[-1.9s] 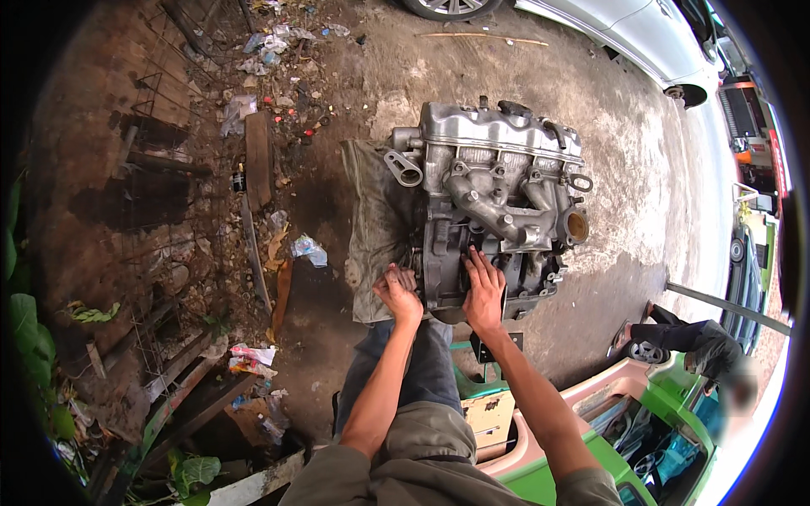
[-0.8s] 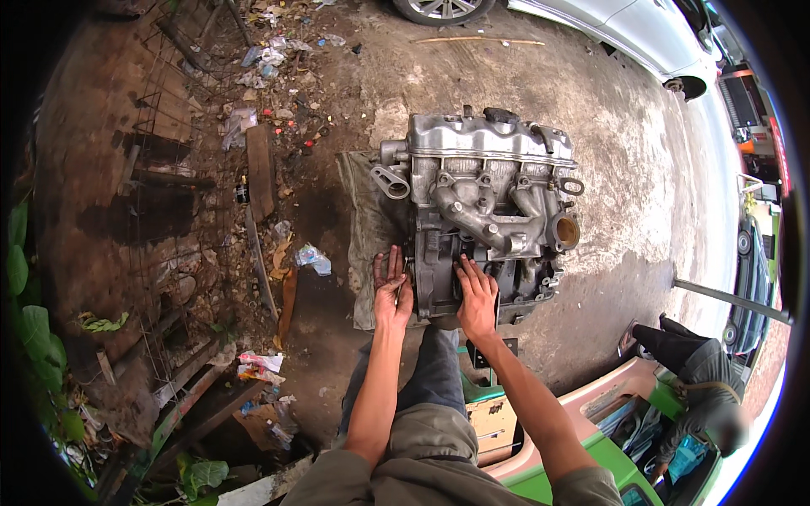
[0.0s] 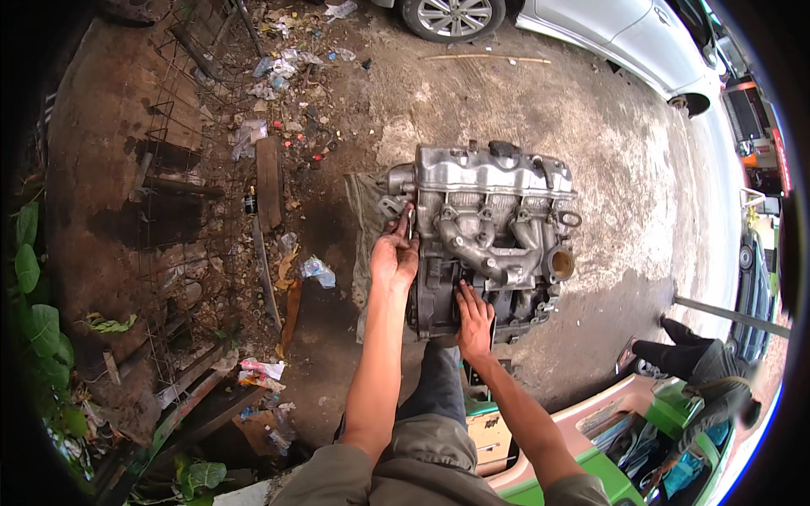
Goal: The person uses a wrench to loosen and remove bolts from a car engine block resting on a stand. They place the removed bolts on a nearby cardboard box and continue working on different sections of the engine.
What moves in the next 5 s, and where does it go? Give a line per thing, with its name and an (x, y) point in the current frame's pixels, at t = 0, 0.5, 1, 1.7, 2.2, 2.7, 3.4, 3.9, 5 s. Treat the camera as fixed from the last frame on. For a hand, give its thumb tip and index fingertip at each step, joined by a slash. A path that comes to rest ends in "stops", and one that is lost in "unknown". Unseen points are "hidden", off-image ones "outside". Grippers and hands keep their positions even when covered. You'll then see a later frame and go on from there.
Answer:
silver combination wrench: (410, 225) (398, 282) (381, 287) (394, 293) (392, 293) (400, 297) (401, 263) (399, 277) (397, 303)
left hand: (406, 242)/(393, 217) (405, 284)/(399, 266) (378, 292)/(379, 285) (385, 301)/(384, 300) (384, 304)/(382, 300) (398, 315)/(395, 310) (399, 242)/(395, 249) (395, 264)/(394, 270) (394, 318)/(396, 315)

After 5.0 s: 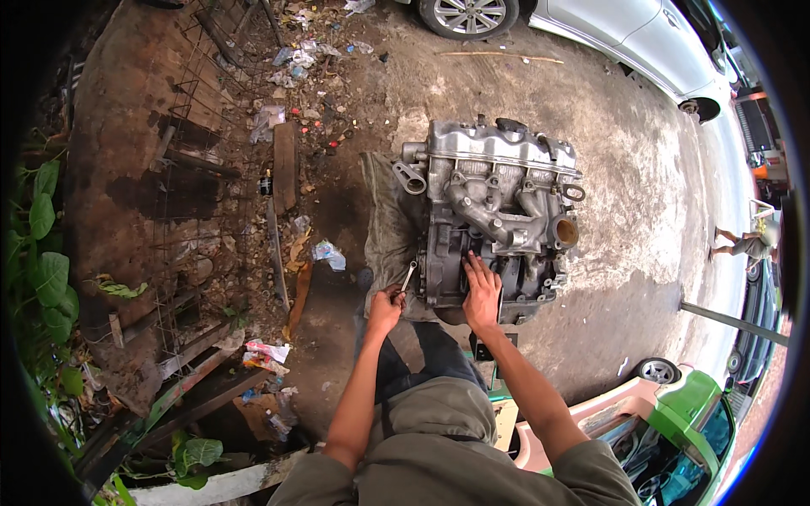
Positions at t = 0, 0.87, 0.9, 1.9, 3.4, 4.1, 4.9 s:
silver combination wrench: (406, 280) (411, 273) (411, 273) (415, 259) (400, 257) (410, 271) (414, 242)
left hand: (402, 294)/(404, 291) (407, 288)/(405, 283) (407, 288)/(406, 283) (418, 261)/(413, 260) (395, 268)/(392, 259) (406, 287)/(410, 276) (418, 232)/(412, 240)

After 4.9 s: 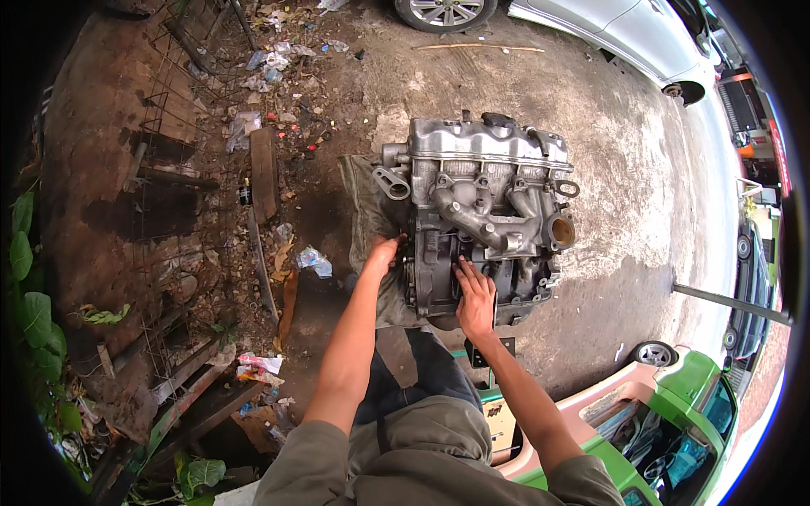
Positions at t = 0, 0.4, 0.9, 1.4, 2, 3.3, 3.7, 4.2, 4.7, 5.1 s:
silver combination wrench: (400, 247) (392, 265) (387, 272) (402, 276) (401, 239) (398, 277) stops
left hand: (404, 236)/(398, 245) (376, 258)/(380, 263) (389, 277)/(385, 275) (403, 291)/(401, 285) (402, 228)/(401, 227) (399, 289)/(394, 290) (388, 289)/(389, 286) stops

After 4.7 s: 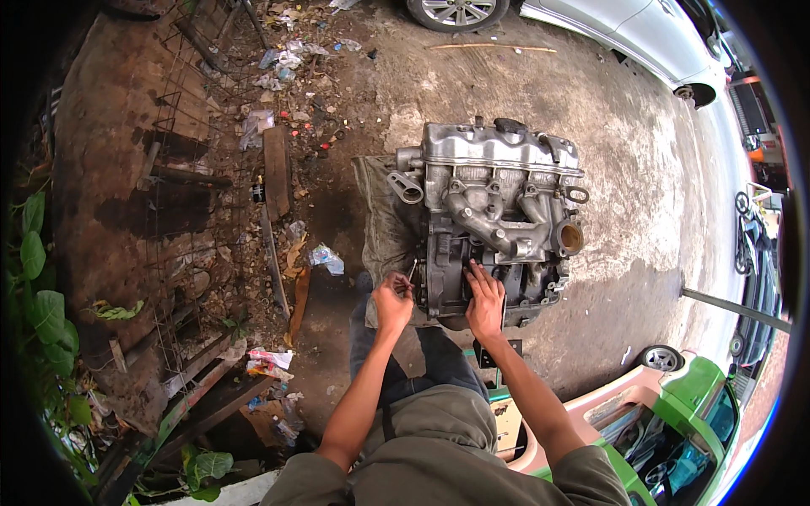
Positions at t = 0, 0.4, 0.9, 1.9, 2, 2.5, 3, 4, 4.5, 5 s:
silver combination wrench: (410, 276) (409, 277) (411, 277) (407, 262) (400, 268) (400, 263) (406, 270) (405, 239) (397, 264) (397, 273)
left hand: (406, 289)/(406, 284) (403, 289)/(404, 283) (406, 288)/(407, 281) (403, 247)/(404, 247) (393, 261)/(395, 262) (402, 272)/(400, 263) (403, 287)/(404, 274) (410, 236)/(410, 237) (387, 260)/(386, 264) (395, 276)/(393, 275)

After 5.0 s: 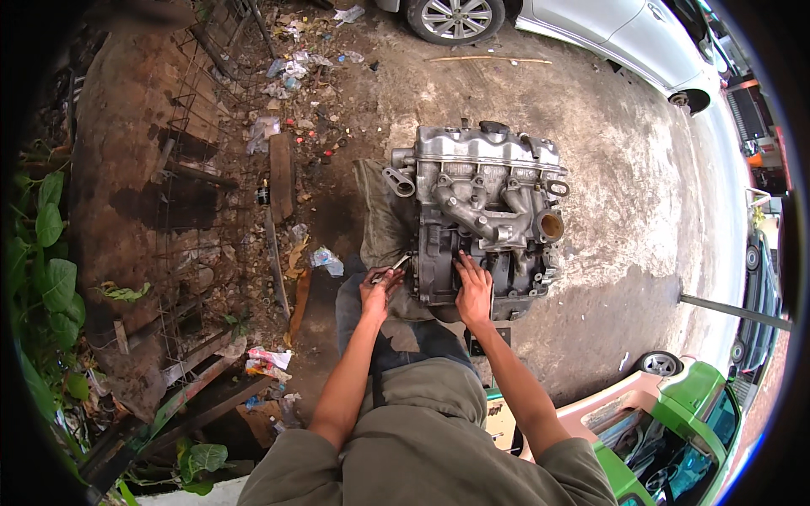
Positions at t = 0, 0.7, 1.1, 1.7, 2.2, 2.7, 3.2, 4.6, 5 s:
silver combination wrench: (392, 268) (400, 266) (405, 269) (406, 235) (378, 260) (401, 263) (402, 267) (385, 264) (389, 263)
left hand: (391, 271)/(389, 270) (393, 279)/(397, 260) (401, 282)/(403, 263) (407, 226)/(404, 235) (367, 265)/(370, 264) (400, 273)/(399, 259) (396, 286)/(401, 264) (374, 265)/(378, 266) (392, 275)/(388, 271)

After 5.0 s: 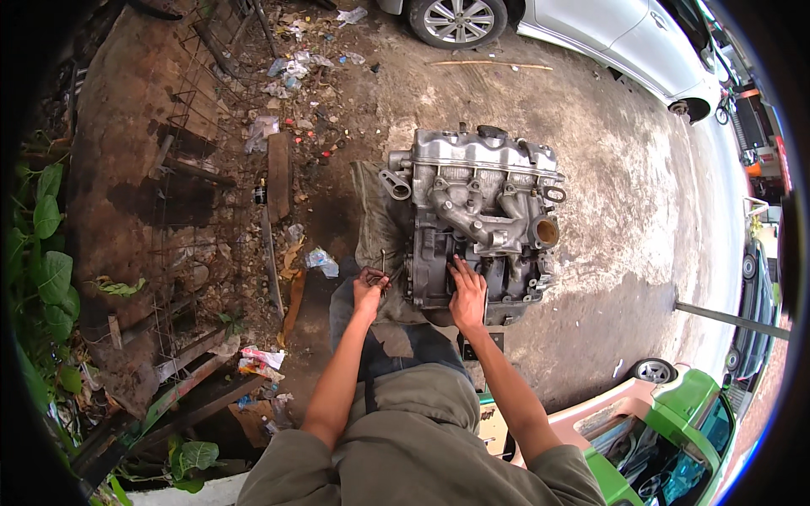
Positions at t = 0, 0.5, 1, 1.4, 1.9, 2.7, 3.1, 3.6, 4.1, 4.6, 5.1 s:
silver combination wrench: (383, 266) (397, 269) (398, 259) (392, 257) (382, 270) (399, 272) (402, 271) (402, 237) (380, 263) (396, 264) (397, 269)
left hand: (387, 277)/(382, 273) (394, 283)/(399, 261) (399, 262)/(399, 255) (389, 241)/(390, 244) (378, 271)/(380, 267) (391, 286)/(397, 269) (397, 283)/(402, 267) (403, 232)/(401, 235) (366, 268)/(369, 269) (394, 272)/(391, 269) (398, 277)/(394, 272)

